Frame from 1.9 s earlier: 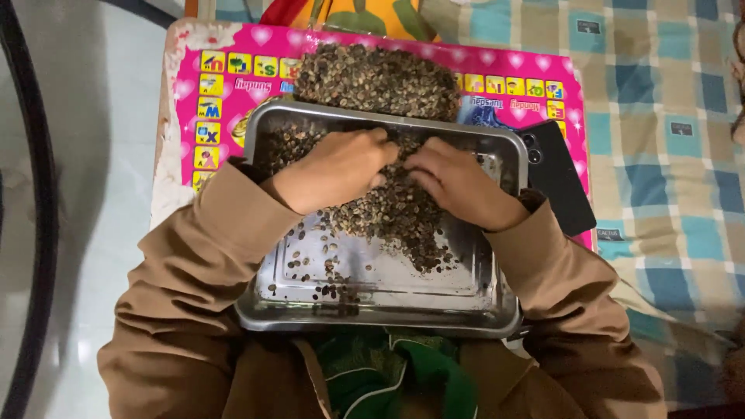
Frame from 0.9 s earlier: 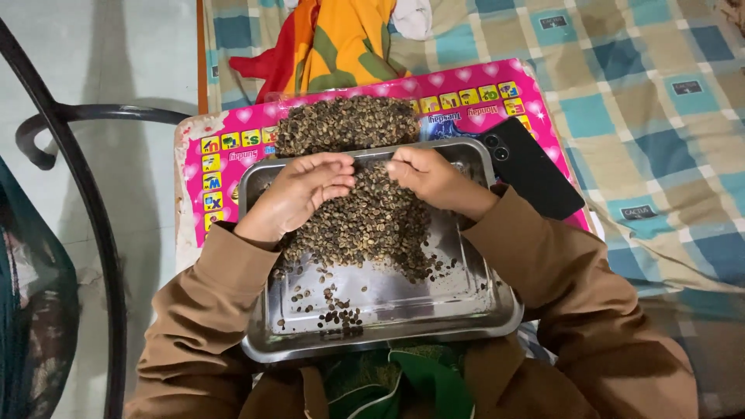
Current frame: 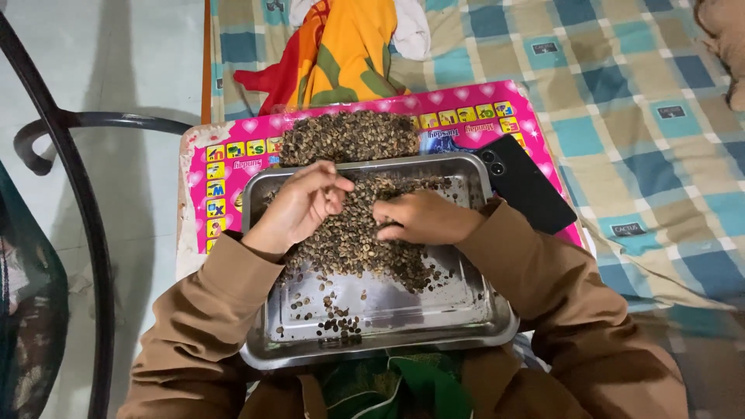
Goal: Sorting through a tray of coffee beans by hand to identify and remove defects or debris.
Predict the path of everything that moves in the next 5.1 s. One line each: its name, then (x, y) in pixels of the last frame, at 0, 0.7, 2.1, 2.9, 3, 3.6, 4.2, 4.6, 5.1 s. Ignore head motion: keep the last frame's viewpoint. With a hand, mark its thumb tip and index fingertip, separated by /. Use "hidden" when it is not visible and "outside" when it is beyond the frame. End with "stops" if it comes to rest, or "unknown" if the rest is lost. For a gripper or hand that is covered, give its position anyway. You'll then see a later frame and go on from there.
coffee beans: (359, 236) (373, 243) (371, 251) (374, 248) (374, 249) (365, 251) (372, 251) (361, 251) (378, 252)
left hand: (330, 175)/(333, 173) (370, 215)/(369, 218) (370, 224)/(358, 224) (361, 233)/(349, 230) (368, 224)/(354, 226) (354, 204)/(361, 218) (367, 230)/(355, 234) (344, 192)/(357, 204) (369, 263)/(363, 246)
right hand: (384, 233)/(377, 216) (385, 199)/(377, 202) (382, 202)/(407, 216) (393, 189)/(389, 190) (402, 181)/(393, 185) (390, 230)/(383, 213) (407, 185)/(390, 188) (384, 247)/(378, 220) (405, 184)/(388, 186)

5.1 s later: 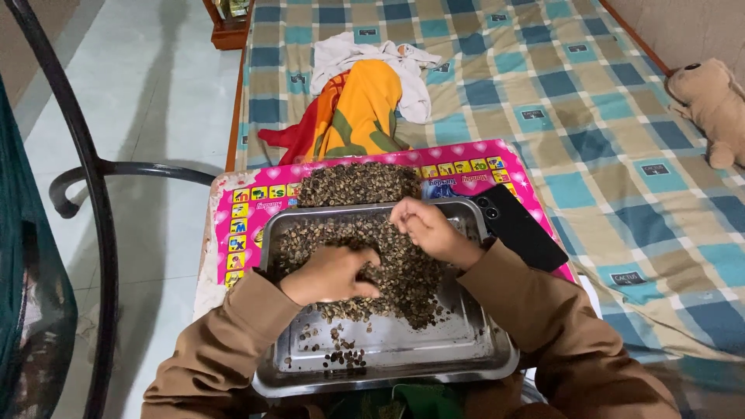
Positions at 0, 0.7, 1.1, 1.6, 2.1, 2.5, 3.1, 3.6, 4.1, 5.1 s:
coffee beans: (384, 277) (368, 279) (386, 277) (368, 279) (388, 276) (367, 281) (385, 279) (368, 281) (367, 280) (366, 273)
left hand: (376, 286)/(370, 271) (354, 225)/(352, 243) (382, 300)/(375, 268) (359, 223)/(355, 264) (383, 293)/(364, 291) (352, 228)/(347, 238) (381, 295)/(373, 261) (361, 231)/(358, 245) (330, 200)/(336, 221) (335, 191)/(324, 232)
right hand: (408, 215)/(393, 216) (388, 253)/(382, 248) (409, 209)/(397, 202) (391, 264)/(384, 256) (405, 212)/(390, 214) (392, 269)/(374, 245) (408, 234)/(394, 245) (394, 269)/(380, 259) (386, 254)/(389, 233) (391, 224)/(380, 234)

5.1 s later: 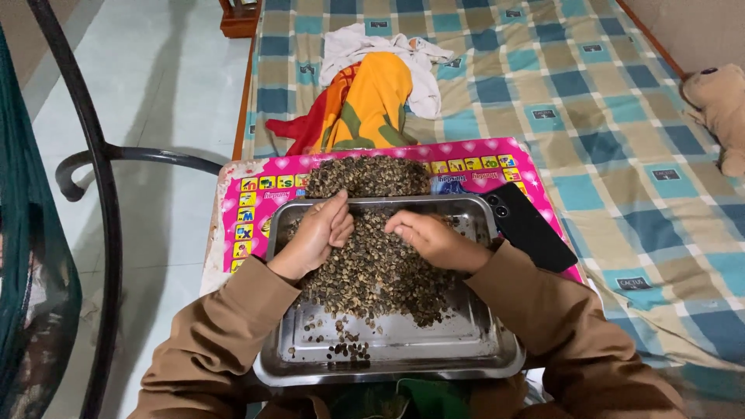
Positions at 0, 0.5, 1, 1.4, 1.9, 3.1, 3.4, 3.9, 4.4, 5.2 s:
left hand: (343, 186)/(330, 227) (358, 163)/(357, 169) (350, 244)/(352, 245) (354, 233)/(366, 215) (354, 227)/(365, 229) (363, 232)/(368, 213) (348, 231)/(370, 220) (373, 265)/(359, 261) (345, 201)/(351, 224) (360, 226)/(363, 235)
right hand: (398, 222)/(387, 231) (376, 176)/(372, 165) (389, 246)/(391, 241) (388, 230)/(387, 226) (392, 211)/(399, 222) (383, 246)/(376, 233) (386, 245)/(386, 243) (390, 243)/(389, 232) (390, 271)/(385, 249) (385, 271)/(379, 239)

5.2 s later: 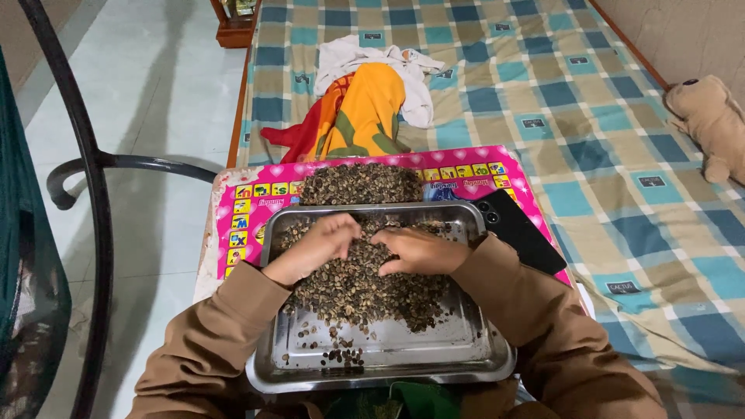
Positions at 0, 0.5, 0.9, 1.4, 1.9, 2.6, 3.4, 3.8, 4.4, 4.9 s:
left hand: (357, 228)/(360, 237) (366, 237)/(363, 245) (365, 250)/(354, 251) (364, 235)/(357, 247) (369, 269)/(347, 273) (347, 218)/(347, 234) (365, 246)/(362, 238) (365, 269)/(352, 262) (361, 239)/(349, 257) (365, 264)/(351, 266)
right hand: (381, 273)/(375, 242) (384, 234)/(380, 233) (381, 240)/(379, 245) (384, 229)/(377, 230) (386, 218)/(379, 219) (390, 222)/(379, 221) (386, 268)/(379, 259) (392, 227)/(379, 228) (384, 257)/(383, 259) (387, 275)/(386, 260)

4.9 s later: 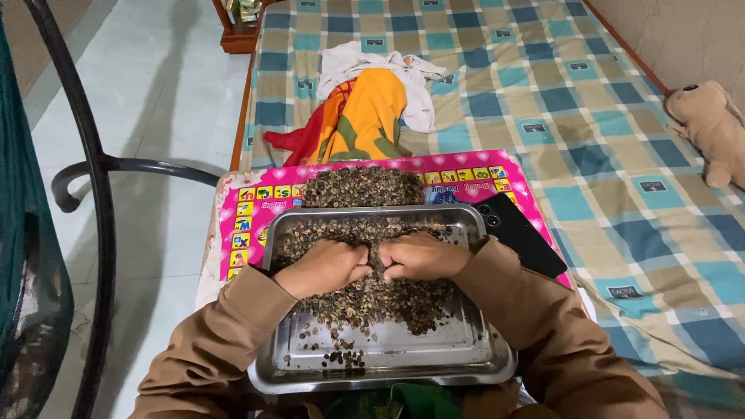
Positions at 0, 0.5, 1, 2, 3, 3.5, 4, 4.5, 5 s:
left hand: (367, 265)/(352, 267) (371, 283)/(353, 282) (353, 223)/(353, 242) (368, 250)/(356, 250) (360, 232)/(360, 237) (354, 228)/(341, 253) (362, 245)/(367, 240) (367, 278)/(351, 273) (358, 232)/(364, 245)
right hand: (388, 277)/(387, 262) (394, 232)/(383, 234) (384, 276)/(384, 269) (384, 293)/(380, 267) (386, 260)/(384, 258) (395, 228)/(383, 230) (387, 281)/(373, 258) (385, 233)/(379, 231) (386, 221)/(388, 244)

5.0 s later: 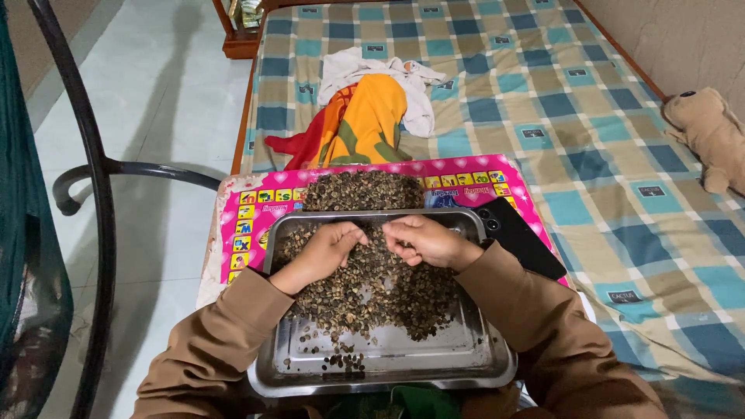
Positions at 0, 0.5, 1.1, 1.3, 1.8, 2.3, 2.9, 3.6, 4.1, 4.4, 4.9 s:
left hand: (359, 234)/(365, 246) (377, 255)/(357, 254) (352, 239)/(360, 251) (347, 234)/(354, 244) (370, 274)/(354, 268) (350, 217)/(335, 239) (369, 218)/(375, 208) (357, 246)/(361, 246) (359, 250)/(364, 249) (359, 250)/(366, 250) (361, 256)/(363, 252)
right hand: (387, 223)/(389, 245) (386, 285)/(388, 279) (383, 244)/(373, 251) (379, 288)/(370, 259) (381, 244)/(376, 249) (394, 208)/(382, 215) (395, 201)/(393, 195) (397, 222)/(396, 223) (396, 222)/(396, 222) (398, 221)/(396, 222) (379, 284)/(379, 277)

